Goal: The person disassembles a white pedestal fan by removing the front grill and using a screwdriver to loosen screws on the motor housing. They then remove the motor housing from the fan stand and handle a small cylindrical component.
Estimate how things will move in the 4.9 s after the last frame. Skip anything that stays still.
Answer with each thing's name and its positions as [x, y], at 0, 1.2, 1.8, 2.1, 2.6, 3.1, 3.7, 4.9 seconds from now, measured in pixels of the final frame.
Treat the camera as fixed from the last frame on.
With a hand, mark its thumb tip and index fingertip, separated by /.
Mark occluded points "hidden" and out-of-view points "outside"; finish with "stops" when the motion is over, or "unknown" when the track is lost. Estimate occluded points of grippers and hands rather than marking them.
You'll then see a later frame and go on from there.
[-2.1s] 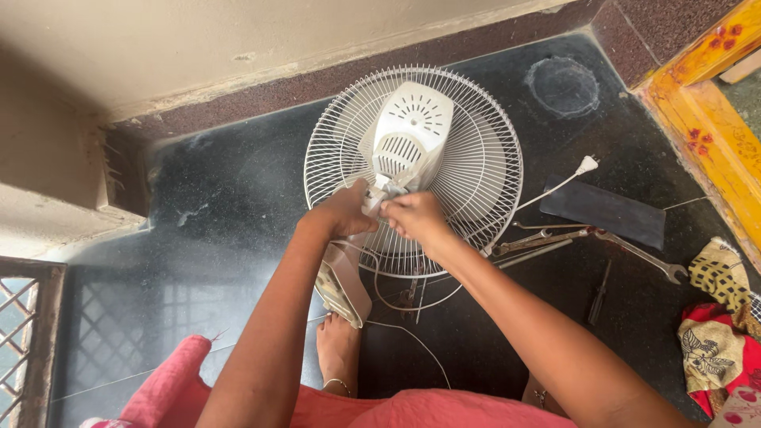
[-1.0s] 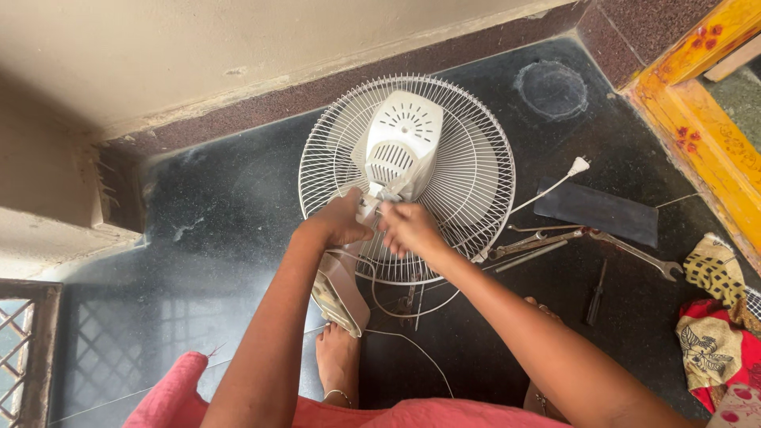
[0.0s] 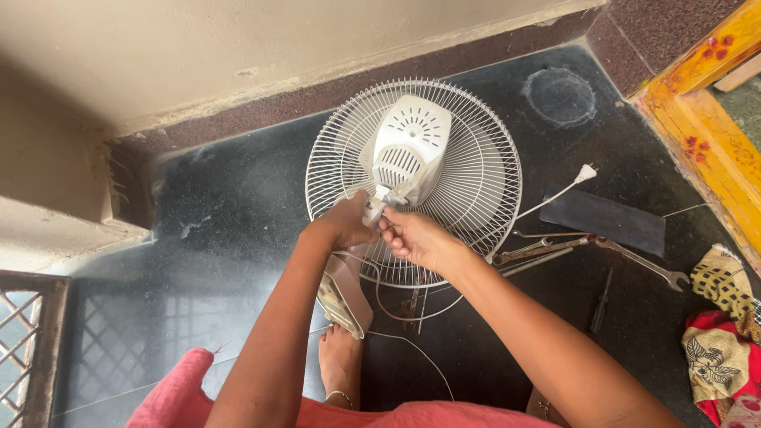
left hand: [376, 242]/[366, 204] [373, 242]/[366, 207] [372, 241]/[365, 207] [372, 240]/[363, 204] [370, 243]/[364, 208] [370, 240]/[348, 207] [369, 241]/[363, 204] [371, 238]/[362, 202]
right hand: [384, 208]/[382, 227] [386, 214]/[394, 224] [385, 224]/[397, 223] [385, 209]/[381, 238] [381, 221]/[392, 223] [379, 218]/[379, 232] [378, 216]/[378, 232] [383, 219]/[378, 221]

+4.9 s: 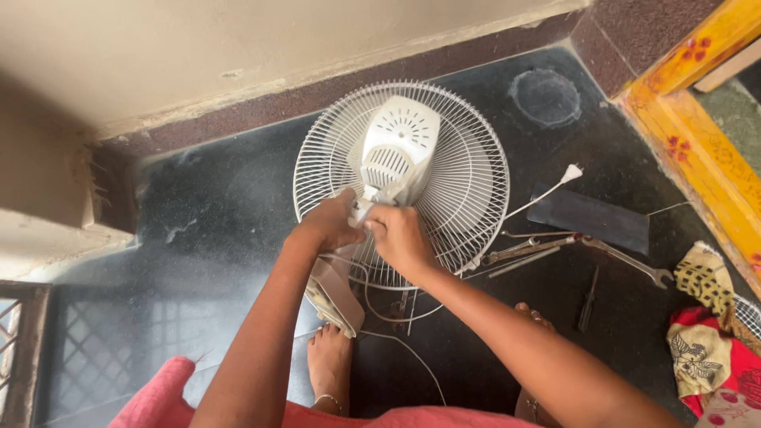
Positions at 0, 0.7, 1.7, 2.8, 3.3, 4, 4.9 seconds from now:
white electric fan: [390, 185] [392, 168] [384, 166] [392, 173] [383, 176] [401, 177] [397, 185]
left hand: [362, 237]/[353, 201] [364, 221]/[355, 178] [355, 222]/[351, 185] [360, 228]/[355, 186] [359, 234]/[344, 191] [378, 233]/[367, 210] [402, 230]/[408, 233]
right hand: [374, 218]/[369, 220] [392, 235]/[384, 236] [391, 246]/[376, 240] [413, 290]/[418, 281] [417, 291]/[421, 291] [414, 314]/[417, 315] [416, 202]/[408, 224]

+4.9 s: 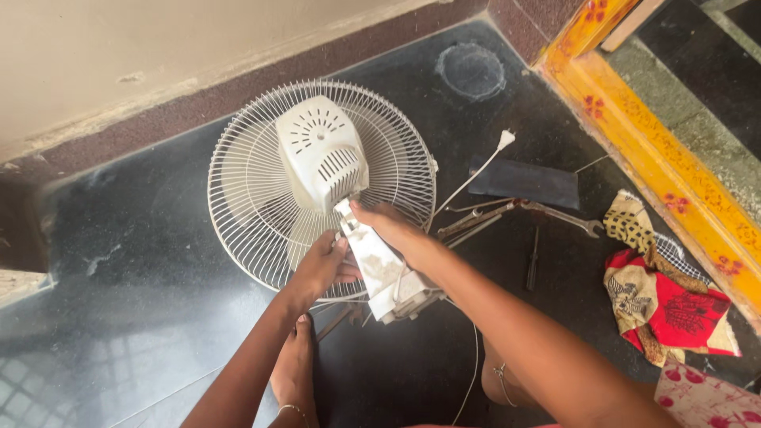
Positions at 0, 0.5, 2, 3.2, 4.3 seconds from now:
left hand: [345, 236]/[352, 236] [331, 229]/[350, 256] [332, 224]/[350, 245] [311, 230]/[319, 267] [300, 216]/[313, 243]
right hand: [353, 206]/[349, 229] [351, 212]/[357, 220] [361, 208]/[360, 215] [560, 246]/[560, 238] [345, 208]/[358, 213]

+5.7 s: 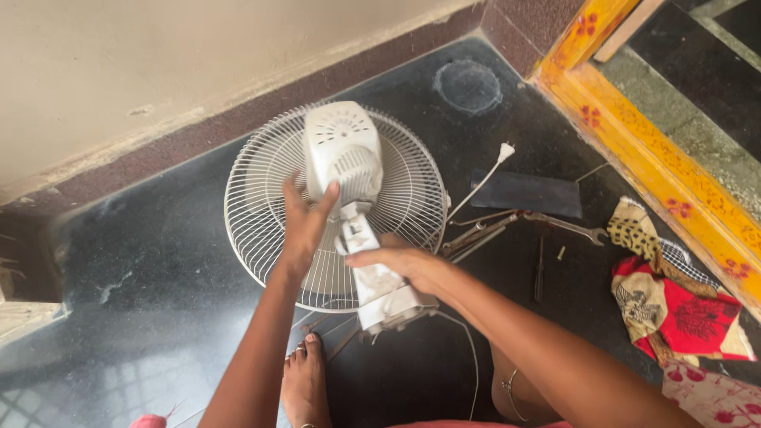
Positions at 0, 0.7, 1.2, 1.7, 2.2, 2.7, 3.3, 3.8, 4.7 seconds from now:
white electric fan: [344, 202] [330, 210] [320, 208] [303, 219] [300, 203] [297, 207] [297, 203] [298, 226] [298, 226]
left hand: [336, 189]/[299, 175] [336, 200]/[268, 129] [336, 193]/[271, 119] [333, 192]/[258, 120] [270, 205]/[274, 202] [310, 238]/[312, 227] [301, 236]/[305, 230] [345, 193]/[336, 183] [445, 201]/[449, 198]
right hand: [351, 262]/[349, 258] [327, 293]/[342, 283] [349, 275]/[345, 264] [343, 276]/[337, 266] [342, 238]/[338, 246] [342, 240]/[336, 250] [334, 237]/[331, 244] [350, 191]/[346, 189] [569, 251]/[568, 248]

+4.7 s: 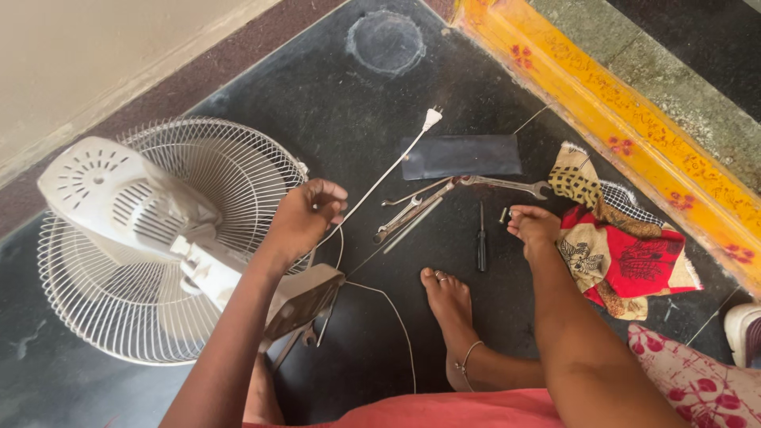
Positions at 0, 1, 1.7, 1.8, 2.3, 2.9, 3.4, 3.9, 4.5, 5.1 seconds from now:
small cylindrical metal sleeve nut: [503, 215] hidden [500, 224] [492, 227] [426, 253] outside outside outside outside outside
small dark metal screw: hidden hidden hidden hidden hidden hidden hidden hidden [123, 302] [117, 285]
left hand: [338, 201]/[344, 195] [332, 203]/[335, 195] [345, 203]/[349, 195] [344, 203]/[349, 195] [324, 244]/[287, 168] outside outside/[32, 258] [60, 323]/[91, 296] [88, 311]/[132, 281] [82, 295]/[127, 266]
right hand: [515, 212]/[514, 209] [492, 215]/[490, 198] [508, 213]/[511, 222] [496, 220]/[505, 227] [316, 170]/[319, 167] [79, 256]/[75, 230] [56, 276]/[28, 246] [117, 296]/[123, 274] [157, 274]/[147, 249] [138, 293]/[122, 251]

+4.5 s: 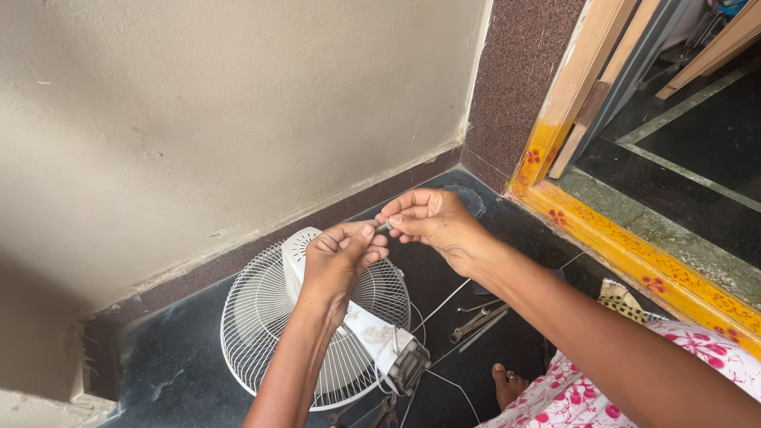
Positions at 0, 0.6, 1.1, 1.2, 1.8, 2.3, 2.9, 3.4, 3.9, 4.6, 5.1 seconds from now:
white electric fan: [321, 311] [321, 311] [321, 311] [321, 311] [321, 311] [321, 311] [321, 311] [321, 311] [321, 311] [327, 294] [329, 295]
small cylindrical metal sleeve nut: [385, 226] [383, 219] [388, 229] [387, 227] [386, 225] [390, 221] [394, 229] [412, 214] hidden hidden hidden
left hand: [369, 228]/[378, 226] [366, 223]/[376, 221] [374, 229]/[381, 226] [371, 228]/[380, 225] [373, 228]/[380, 223] [371, 228]/[380, 224] [381, 234]/[380, 229] [369, 227]/[367, 220] [301, 224]/[326, 214] outside outside
right hand: [392, 220]/[387, 214] [392, 220]/[384, 209] [394, 222]/[390, 222] [394, 223]/[387, 221] [395, 221]/[392, 217] [397, 226]/[386, 213] [402, 226]/[386, 226] [428, 217]/[423, 212] [324, 243]/[318, 234] [349, 296]/[352, 281] [346, 292]/[351, 282]

